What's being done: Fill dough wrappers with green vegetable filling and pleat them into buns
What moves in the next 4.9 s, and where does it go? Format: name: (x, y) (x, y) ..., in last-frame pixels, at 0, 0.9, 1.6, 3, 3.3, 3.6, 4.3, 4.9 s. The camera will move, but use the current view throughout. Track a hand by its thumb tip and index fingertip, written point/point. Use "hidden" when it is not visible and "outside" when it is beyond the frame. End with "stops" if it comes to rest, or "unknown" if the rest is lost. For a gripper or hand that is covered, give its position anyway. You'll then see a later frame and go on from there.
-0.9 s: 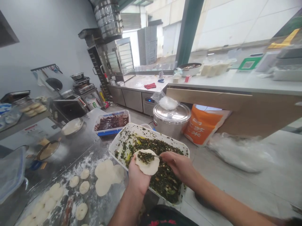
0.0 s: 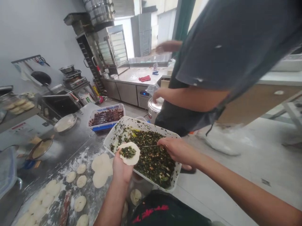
dough wrapper with green filling (bun): (129, 153) (134, 153) (134, 153) (138, 154) (138, 154) (138, 152) (147, 160) (148, 162)
flat metal filling spatula: (150, 146) (158, 147) (146, 152) (145, 152) (142, 157) (143, 150) (166, 149) (185, 148)
left hand: (123, 147)/(126, 141) (127, 147)/(130, 141) (126, 146)/(130, 141) (131, 147)/(134, 143) (130, 146)/(134, 142) (131, 146)/(133, 141) (143, 149)/(147, 147) (149, 156)/(148, 151)
right hand: (168, 149)/(157, 146) (161, 145)/(160, 149) (162, 154)/(148, 151) (162, 156)/(148, 151) (162, 157)/(147, 154) (165, 152)/(149, 150) (150, 150)/(151, 152) (146, 151)/(147, 150)

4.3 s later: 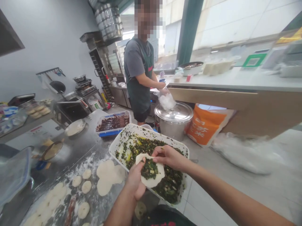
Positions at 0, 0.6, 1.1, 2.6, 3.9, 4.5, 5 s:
dough wrapper with green filling (bun): (150, 170) (151, 172) (147, 169) (141, 156) (140, 158) (141, 160) (142, 163)
flat metal filling spatula: (168, 160) (188, 161) stops
left hand: (146, 158)/(150, 156) (152, 166)/(151, 160) (146, 159)/(147, 153) (141, 154)/(143, 148) (142, 158)/(141, 150) (140, 157)/(140, 150) (145, 166)/(147, 153)
right hand: (152, 160)/(154, 162) (149, 160)/(150, 160) (146, 157)/(145, 156) (144, 148)/(144, 148) (144, 154)/(142, 153) (145, 153)/(145, 155) (146, 159)/(143, 155)

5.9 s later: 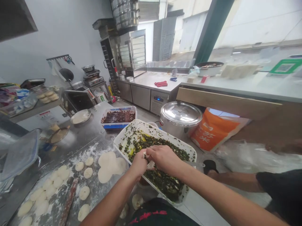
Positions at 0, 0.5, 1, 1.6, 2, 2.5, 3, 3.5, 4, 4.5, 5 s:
left hand: (150, 161)/(154, 152) (142, 145)/(151, 148) (143, 145)/(153, 150) (140, 145)/(151, 151) (141, 145)/(153, 150) (138, 144)/(150, 150) (138, 145)/(149, 152) (138, 145)/(149, 150) (137, 145)/(150, 152) stops

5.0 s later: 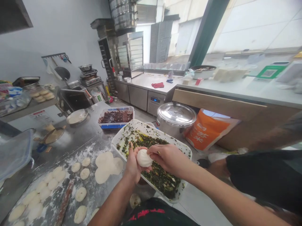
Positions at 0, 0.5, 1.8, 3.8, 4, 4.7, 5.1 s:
dough wrapper with green filling (bun): (144, 158) (145, 163) (146, 167) outside (75, 213) (74, 189) (83, 149)
left hand: (134, 144)/(148, 150) (138, 147)/(148, 153) (134, 151)/(150, 157) unknown
right hand: (153, 155)/(150, 157) (153, 159)/(151, 161) (152, 158)/(151, 161) (68, 219)/(73, 219) (69, 207)/(72, 208) (68, 196)/(60, 189) (84, 152)/(80, 148)

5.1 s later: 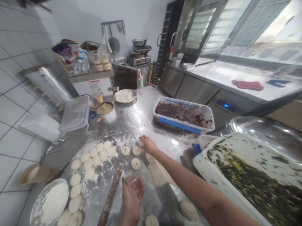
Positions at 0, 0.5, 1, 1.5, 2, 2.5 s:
flat round dough wrapper: (154, 175) (154, 175) (154, 175) (154, 175) (154, 175) (161, 186)
left hand: (125, 178)/(134, 175) (126, 179)/(133, 177) (135, 192)/(142, 190) (134, 191)/(140, 189) (135, 189)/(142, 188) (146, 205)/(161, 209)
right hand: (144, 147)/(140, 140) (152, 150)/(149, 143) (158, 175)/(154, 165) (143, 145)/(141, 138) (156, 176)/(147, 167) (168, 198)/(164, 193)

